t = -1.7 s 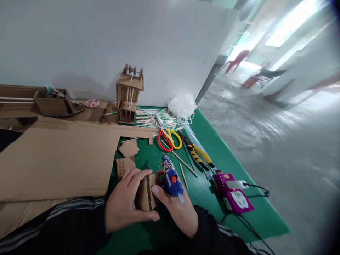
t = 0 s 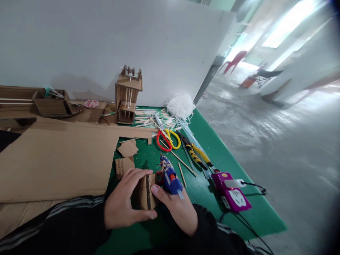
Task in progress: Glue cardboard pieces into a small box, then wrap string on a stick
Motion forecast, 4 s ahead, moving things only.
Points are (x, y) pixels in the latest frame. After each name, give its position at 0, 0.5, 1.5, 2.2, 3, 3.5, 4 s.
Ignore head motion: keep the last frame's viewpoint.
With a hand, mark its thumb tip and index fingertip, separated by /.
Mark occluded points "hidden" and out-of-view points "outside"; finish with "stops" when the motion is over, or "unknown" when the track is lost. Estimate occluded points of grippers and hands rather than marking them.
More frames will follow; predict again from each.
blue hot glue gun: (171, 178) (170, 178) (170, 178) (199, 187) (183, 190) (181, 190) (180, 190)
folded cardboard box piece: (147, 192) (147, 192) (148, 191) (145, 185) (144, 187) stops
left hand: (156, 212)/(152, 172) (154, 209)/(152, 172) (154, 207)/(153, 172) (150, 197)/(149, 168) stops
right hand: (153, 185)/(155, 175) (153, 184)/(156, 175) (153, 184)/(155, 175) (180, 188)/(178, 188) (170, 191)/(171, 201) (167, 192)/(171, 202) (164, 194)/(168, 199)

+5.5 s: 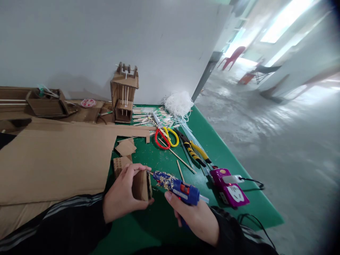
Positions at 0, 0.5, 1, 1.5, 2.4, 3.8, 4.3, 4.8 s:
blue hot glue gun: (178, 188) (179, 189) (179, 189) (179, 191) (181, 195) (182, 199) (183, 201) (184, 204)
right hand: (163, 191)/(168, 200) (163, 193)/(172, 200) (164, 193)/(174, 203) (166, 194)/(177, 205) (166, 199)/(180, 210) (166, 206)/(179, 215) (167, 207)/(181, 217) (168, 210)/(184, 220)

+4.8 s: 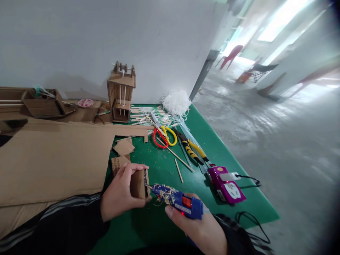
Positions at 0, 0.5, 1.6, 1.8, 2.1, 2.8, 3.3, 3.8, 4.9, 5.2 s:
blue hot glue gun: (181, 201) (181, 203) (178, 189) (177, 187) (176, 186) (176, 187) (175, 187) (177, 190) (181, 203) (182, 206)
right hand: (165, 208)/(181, 217) (166, 211)/(180, 220) (164, 193)/(175, 202) (163, 191)/(175, 201) (162, 191)/(177, 202) (161, 191)/(176, 203) (162, 192)/(177, 204) (162, 195)/(177, 206) (165, 211)/(172, 216) (166, 214)/(172, 220)

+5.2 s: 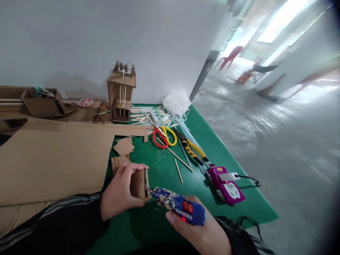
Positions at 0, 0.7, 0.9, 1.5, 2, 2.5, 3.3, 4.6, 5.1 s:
blue hot glue gun: (182, 205) (183, 209) (183, 210) (184, 210) (184, 209) (184, 209) (184, 210) (189, 191) (175, 180)
folded cardboard box piece: (140, 183) (140, 183) (139, 184) (140, 183) (139, 183) (140, 183) (140, 183) (142, 187) (143, 192)
left hand: (148, 196)/(143, 169) (146, 195)/(142, 169) (147, 195)/(142, 169) (147, 196)/(143, 170) (148, 195)/(143, 168) (149, 196)/(143, 168) (148, 194)/(142, 168) (148, 200)/(140, 173) (149, 207)/(140, 177)
right hand: (165, 214)/(172, 220) (169, 216)/(177, 226) (168, 218)/(174, 224) (168, 218)/(174, 224) (168, 218)/(174, 222) (168, 216)/(176, 223) (169, 219)/(181, 227) (172, 194)/(171, 201) (158, 185)/(162, 180)

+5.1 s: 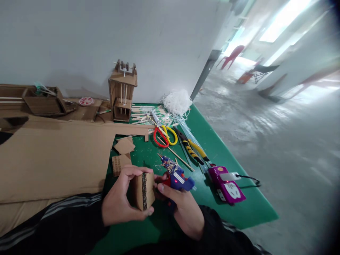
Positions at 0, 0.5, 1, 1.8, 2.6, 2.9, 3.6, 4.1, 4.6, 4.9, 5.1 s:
blue hot glue gun: (176, 179) (173, 179) (174, 178) (177, 176) (179, 174) (179, 174) (174, 174) (171, 175) (171, 175) (172, 175) (179, 174)
folded cardboard box piece: (144, 191) (145, 191) (146, 190) (148, 187) (150, 185) (150, 185) (147, 187) stops
left hand: (150, 206)/(142, 176) (151, 208)/(143, 176) (152, 208)/(143, 176) (151, 203)/(142, 172) (149, 198)/(143, 173) (149, 196)/(143, 173) (152, 202)/(145, 172) stops

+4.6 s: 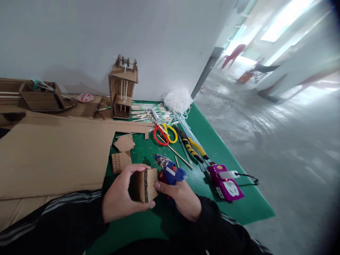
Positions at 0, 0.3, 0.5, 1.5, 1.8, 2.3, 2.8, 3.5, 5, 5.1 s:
blue hot glue gun: (171, 172) (172, 172) (179, 172) (181, 171) (181, 171) (180, 170) (181, 165) (177, 164) (177, 169) (177, 169)
folded cardboard box piece: (146, 186) (147, 186) (147, 186) (148, 185) (148, 187) (148, 180) (148, 181) (148, 185) (152, 190) (152, 191)
left hand: (152, 200)/(144, 169) (151, 199)/(145, 169) (151, 200)/(147, 171) (153, 201)/(147, 171) (153, 200)/(149, 172) (145, 184)/(151, 179) (149, 188)/(150, 181) (151, 199)/(144, 170) (138, 193)/(152, 183) (139, 193)/(151, 186)
right hand: (155, 183)/(161, 178) (157, 180)/(161, 178) (163, 177)/(167, 176) (166, 175)/(170, 173) (166, 176)/(169, 174) (164, 174)/(166, 173) (166, 169)/(168, 169) (162, 172)/(164, 166) (161, 179)/(164, 170) (161, 179)/(165, 171)

